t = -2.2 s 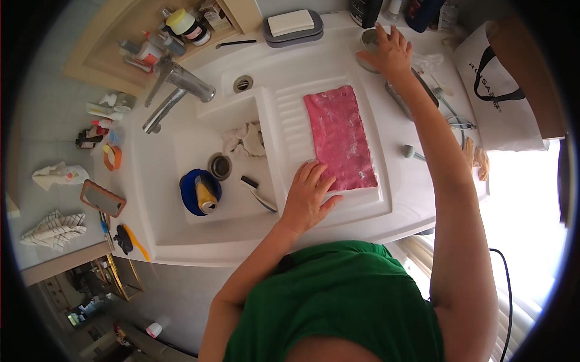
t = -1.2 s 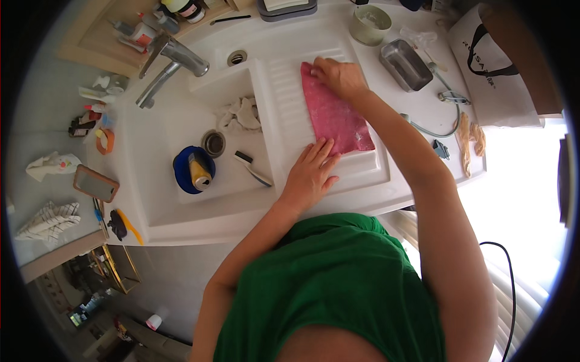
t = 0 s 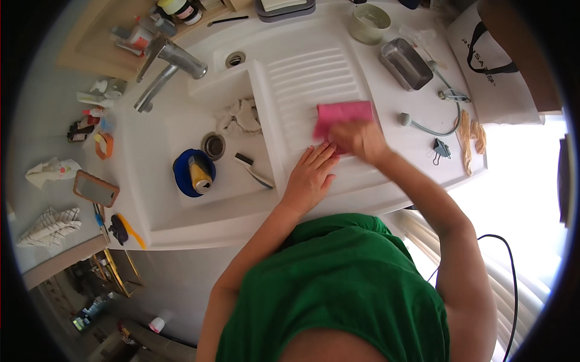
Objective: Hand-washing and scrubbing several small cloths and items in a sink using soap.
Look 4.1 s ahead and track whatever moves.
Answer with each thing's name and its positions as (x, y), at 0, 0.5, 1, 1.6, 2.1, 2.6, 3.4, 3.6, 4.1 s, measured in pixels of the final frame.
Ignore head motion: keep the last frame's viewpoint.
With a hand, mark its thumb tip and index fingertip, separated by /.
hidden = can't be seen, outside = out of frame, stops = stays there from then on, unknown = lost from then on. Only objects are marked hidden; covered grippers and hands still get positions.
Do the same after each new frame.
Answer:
pink cloth: (343, 119) (343, 130) (335, 139) (291, 143) (290, 138) (298, 147) (293, 148) (265, 134) (263, 136)
left hand: (331, 176)/(336, 159) (331, 176)/(335, 162) (296, 136)/(324, 137) (249, 130)/(280, 113) (247, 125)/(280, 108) (258, 133)/(302, 120) (275, 125)/(291, 113) (257, 127)/(275, 113) (259, 133)/(276, 122)
right hand: (337, 131)/(336, 127) (348, 126)/(349, 118) (332, 138)/(333, 131) (341, 124)/(339, 109) (319, 128)/(320, 120) (313, 131)/(320, 117) (290, 119)/(297, 118) (270, 149)/(280, 147) (259, 144)/(272, 141)

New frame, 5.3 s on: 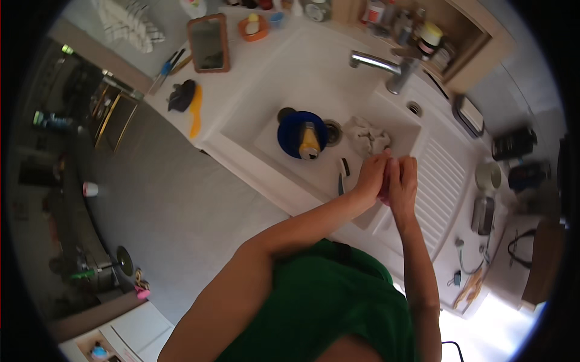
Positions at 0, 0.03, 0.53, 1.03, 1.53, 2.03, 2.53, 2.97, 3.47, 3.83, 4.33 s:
pink cloth: (384, 192) (383, 161) (378, 166) (374, 170) (427, 132) stops
dark gray cloth: (181, 96) (181, 96) (181, 96) (181, 96) (181, 96) (176, 98) (163, 92) (305, 116) (375, 179) (351, 181) (304, 111)
chrome faucet lever: (407, 54) (407, 54) (407, 54) (407, 54) (407, 54) (407, 54) (407, 54) (407, 54) (407, 54) (407, 54) (394, 49)
left hand: (385, 154)/(389, 165) (382, 153)/(386, 163) (364, 148)/(369, 158) (365, 134)/(367, 143) (288, 124)/(290, 124) (180, 105)/(171, 99) (142, 73)/(151, 74) (274, 81)/(283, 71) (352, 140)/(356, 134) (307, 116)/(340, 142) (311, 95)/(324, 89)
right hand: (389, 160)/(390, 165) (378, 167)/(379, 170) (356, 163)/(362, 169) (389, 155)/(387, 154) (443, 143)/(447, 143) (439, 191)/(436, 184) (414, 192)/(410, 184) (363, 179)/(375, 155) (426, 177)/(408, 175) (418, 146)/(401, 145) (393, 74)/(391, 69)

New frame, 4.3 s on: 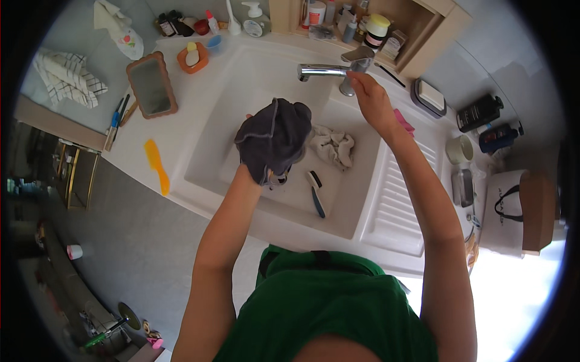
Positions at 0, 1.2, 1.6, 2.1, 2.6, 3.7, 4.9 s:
dark gray cloth: (274, 138) (290, 98) (281, 103) (262, 108) (297, 112) (272, 107) (326, 112)
left hand: (277, 119)/(290, 111) (276, 94)/(282, 102) (260, 85)/(265, 86) (266, 100)/(278, 104) (283, 91)/(293, 94) (276, 99)/(286, 101) (329, 119)/(329, 109)
right hand: (358, 83)/(355, 77) (303, 86)/(297, 81) (295, 111)/(293, 102) (264, 115)/(267, 113) (285, 100)/(285, 91) (275, 109)/(278, 106) (335, 129)/(346, 94)

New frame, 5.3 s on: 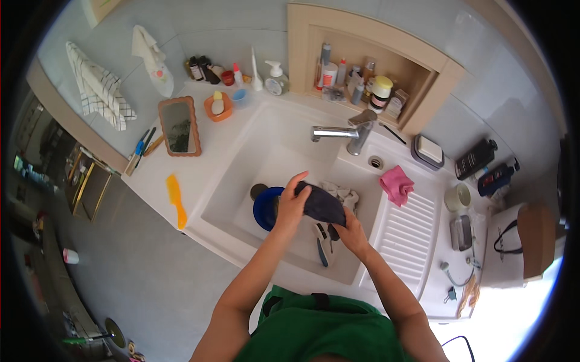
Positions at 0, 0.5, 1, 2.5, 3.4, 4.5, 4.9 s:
dark gray cloth: (322, 205) (321, 224) (310, 229) (322, 219) (369, 240) (397, 249) (399, 244)
left hand: (312, 190)/(313, 180) (305, 212)/(326, 217) (321, 224)/(326, 233) (339, 240)/(329, 227) (387, 216)/(386, 224) (410, 228)/(408, 225) (413, 208)/(411, 207)
right hand: (331, 222)/(337, 210) (317, 228)/(325, 216) (325, 215)/(326, 209) (333, 226)/(346, 215) (389, 255)/(395, 243) (431, 280)/(439, 271) (457, 256)/(457, 249)

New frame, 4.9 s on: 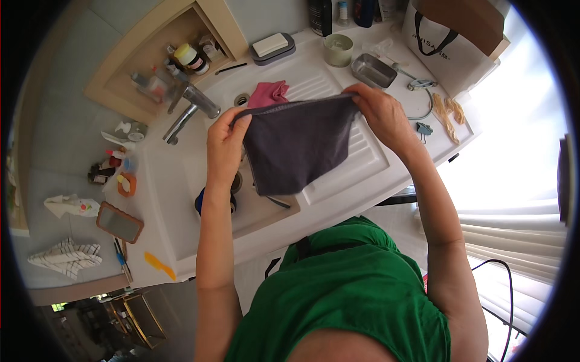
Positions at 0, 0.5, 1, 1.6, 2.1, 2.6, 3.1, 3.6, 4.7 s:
dark gray cloth: (297, 143) (318, 136) (319, 143) stops
left hand: (247, 115)/(252, 114) (299, 185)/(300, 174) (288, 187)/(286, 179) (263, 217)/(262, 214) (264, 214)/(264, 212) (264, 212)/(265, 211) (264, 210)/(264, 209) (265, 209)/(264, 208) (267, 206)/(266, 205)
right hand: (358, 100)/(352, 94) (372, 162)/(365, 160) (356, 65)/(350, 62) (336, 54)/(332, 53) (339, 53)/(337, 52) (348, 56)/(344, 54) (343, 48)/(345, 46) (331, 98)/(330, 97) (334, 153)/(334, 151)

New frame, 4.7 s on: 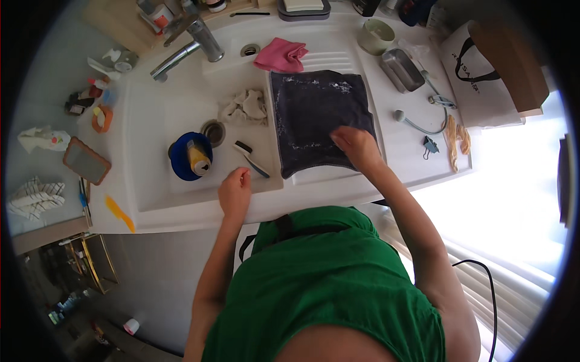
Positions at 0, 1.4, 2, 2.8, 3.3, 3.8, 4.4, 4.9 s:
dark gray cloth: (321, 120) (330, 127) (326, 113) (309, 119) (297, 128) (263, 122) (275, 158) (263, 138)
left hand: (248, 172)/(247, 171) (293, 166)/(293, 162) (283, 98)/(281, 95) (290, 98)/(306, 101) (276, 102)/(291, 102) (236, 112)/(254, 102) (248, 128)/(262, 122) (231, 124)/(252, 116)
right hand: (336, 137)/(336, 135) (368, 165)/(371, 160) (359, 84)/(358, 83) (318, 104)/(322, 102) (281, 98)/(289, 99) (266, 98)/(257, 110) (240, 133)/(256, 135) (246, 110)/(253, 115)

